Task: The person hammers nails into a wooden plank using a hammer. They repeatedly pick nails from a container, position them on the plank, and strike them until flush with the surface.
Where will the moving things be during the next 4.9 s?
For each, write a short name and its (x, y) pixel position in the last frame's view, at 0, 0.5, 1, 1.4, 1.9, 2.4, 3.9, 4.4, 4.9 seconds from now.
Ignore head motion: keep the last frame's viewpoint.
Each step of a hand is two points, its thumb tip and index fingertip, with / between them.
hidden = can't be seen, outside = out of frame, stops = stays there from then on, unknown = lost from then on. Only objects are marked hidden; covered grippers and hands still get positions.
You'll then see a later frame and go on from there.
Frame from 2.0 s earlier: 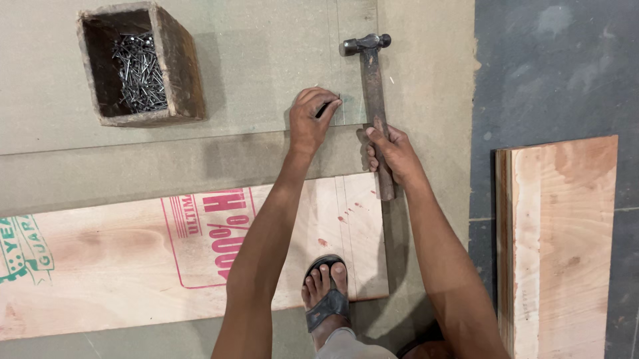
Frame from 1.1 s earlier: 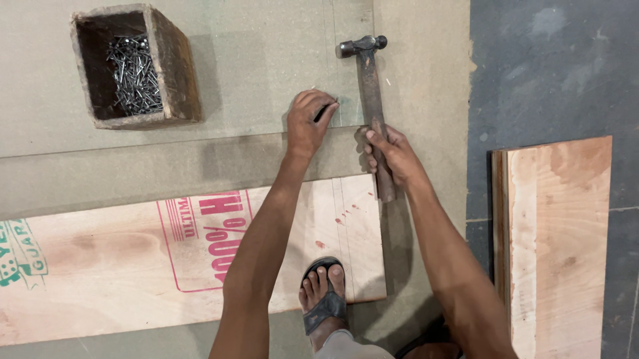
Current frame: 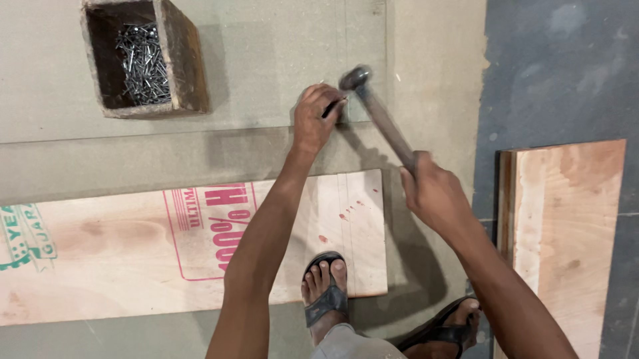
ball-peen hammer with wooden handle: (389, 130) (389, 130) (399, 116) (393, 121) (400, 122) (416, 133) (418, 104) (411, 109) (267, 34)
wooden box of nails: (143, 60) (143, 60) (143, 60) (143, 60) (143, 60) (143, 60) (143, 60) (143, 60) (149, 45)
left hand: (342, 104)/(339, 98) (343, 105)/(340, 97) (343, 103)/(340, 98) (340, 105)/(340, 97) (343, 105)/(341, 100) (341, 104)/(339, 99) (311, 215)/(263, 176) (290, 192)/(196, 137) (206, 58)/(124, 22)
right hand: (403, 169)/(415, 163) (399, 166)/(413, 160) (409, 167)/(424, 159) (405, 164)/(420, 153) (410, 175)/(424, 158) (407, 171)/(421, 159) (409, 122)/(408, 134) (391, 131)/(397, 140) (275, 75)/(284, 22)

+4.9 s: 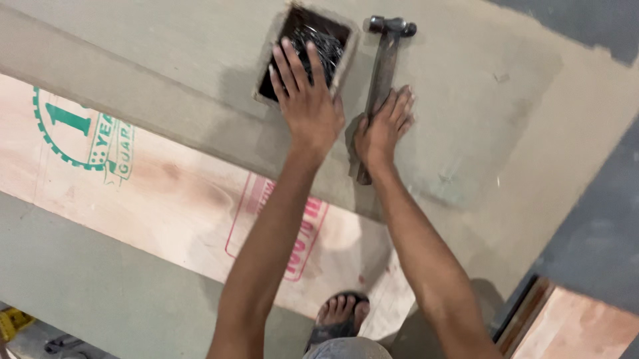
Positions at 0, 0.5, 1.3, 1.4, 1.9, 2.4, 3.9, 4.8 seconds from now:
ball-peen hammer with wooden handle: (378, 90) (400, 62) (415, 115) (423, 115) outside outside (230, 6) (225, 7)
wooden box of nails: (306, 60) (219, 21) outside outside outside outside outside outside
left hand: (337, 91)/(305, 41) (267, 57)/(244, 13) outside outside outside outside outside outside
right hand: (366, 120)/(396, 90) (389, 95)/(414, 66) (400, 138)/(430, 122) (400, 131)/(434, 126) outside (223, 10)/(240, 8) (214, 18)/(228, 17) (209, 19)/(221, 15)

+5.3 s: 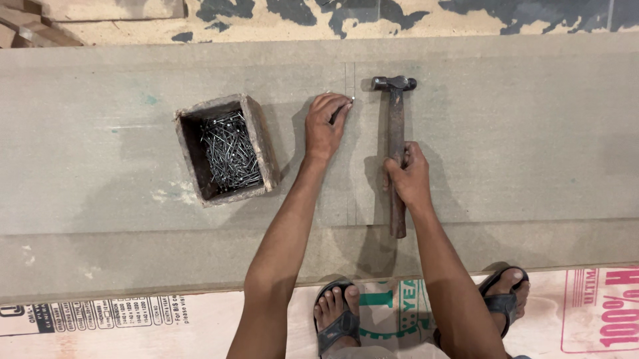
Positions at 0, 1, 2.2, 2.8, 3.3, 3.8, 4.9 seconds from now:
ball-peen hammer with wooden handle: (396, 145) (396, 144) (396, 145) (407, 132) (398, 131) (398, 135) (393, 137)
right hand: (388, 160)/(394, 152) (387, 160)/(393, 153) (386, 158)/(389, 157) (407, 164)/(418, 149) (404, 169)/(418, 153) (403, 173)/(415, 159) (396, 169)/(407, 159)

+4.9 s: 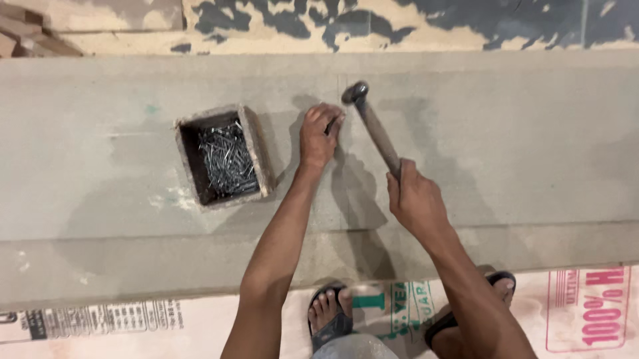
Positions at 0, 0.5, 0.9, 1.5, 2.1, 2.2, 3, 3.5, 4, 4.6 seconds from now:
ball-peen hammer with wooden handle: (383, 145) (384, 141) (392, 146) (377, 152) (391, 143) (409, 157) (404, 159) (392, 158) (394, 149) (402, 146)
wooden box of nails: (224, 157) (224, 157) (224, 157) (224, 157) (224, 157) (224, 157) (224, 157) (224, 157) (244, 133) (256, 126)
steel nail: (343, 114) (343, 115) (343, 114) (339, 115) (338, 110) (340, 111) (344, 111) (358, 105) stops
left hand: (340, 116)/(338, 111) (339, 118)/(338, 112) (340, 117)/(338, 112) (340, 119)/(339, 113) (337, 118)/(339, 111) (338, 118)/(337, 112) (340, 115)/(339, 109) (330, 111)/(334, 101) (286, 124)/(283, 112) (251, 140)/(252, 119)
right hand: (387, 175)/(398, 165) (393, 181)/(405, 169) (395, 185)/(408, 171) (382, 179)/(393, 170) (393, 180)/(404, 167) (395, 184)/(409, 171) (393, 188)/(405, 175) (384, 178)/(387, 184) (391, 150)/(386, 168) (394, 144)/(392, 164)

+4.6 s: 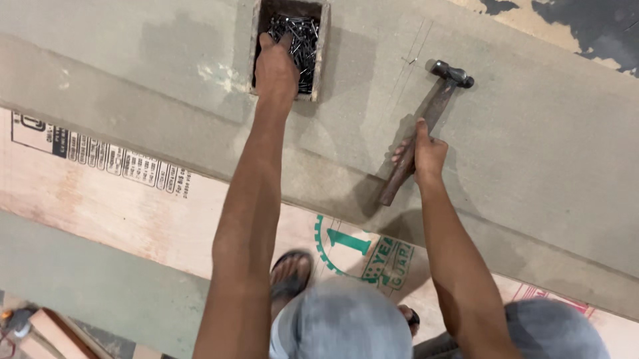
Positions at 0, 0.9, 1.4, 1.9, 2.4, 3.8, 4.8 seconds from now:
wooden box of nails: (290, 48) (280, 31) stops
left hand: (280, 61)/(288, 40) (280, 18)/(281, 20) (339, 87)/(348, 81) (304, 47)/(306, 42) (293, 41)/(293, 33) (371, 125)/(371, 120) (369, 127)/(369, 122)
right hand: (419, 119)/(409, 140) (411, 120)/(401, 136) (407, 118)/(398, 133) (408, 121)/(399, 137) (409, 125)/(399, 139) stops

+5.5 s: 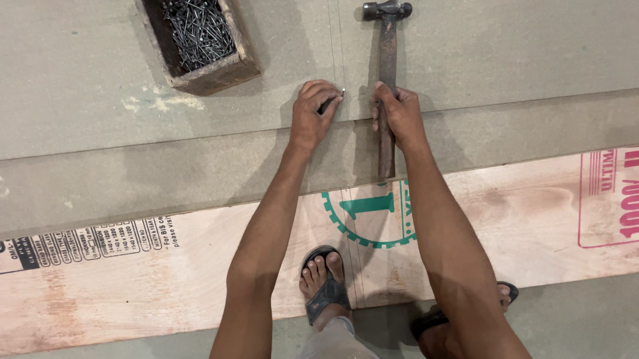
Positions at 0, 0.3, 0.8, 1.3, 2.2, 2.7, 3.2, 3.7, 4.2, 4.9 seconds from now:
ball-peen hammer with wooden handle: (387, 80) (387, 79) (403, 134) (417, 144) (397, 132) (391, 135) (391, 131) (395, 127) (389, 128) (389, 127)
right hand: (377, 83)/(374, 101) (378, 83)/(374, 101) (402, 159)/(410, 153) (412, 169)/(418, 167) (402, 166)/(413, 150) (397, 169)/(408, 152) stops

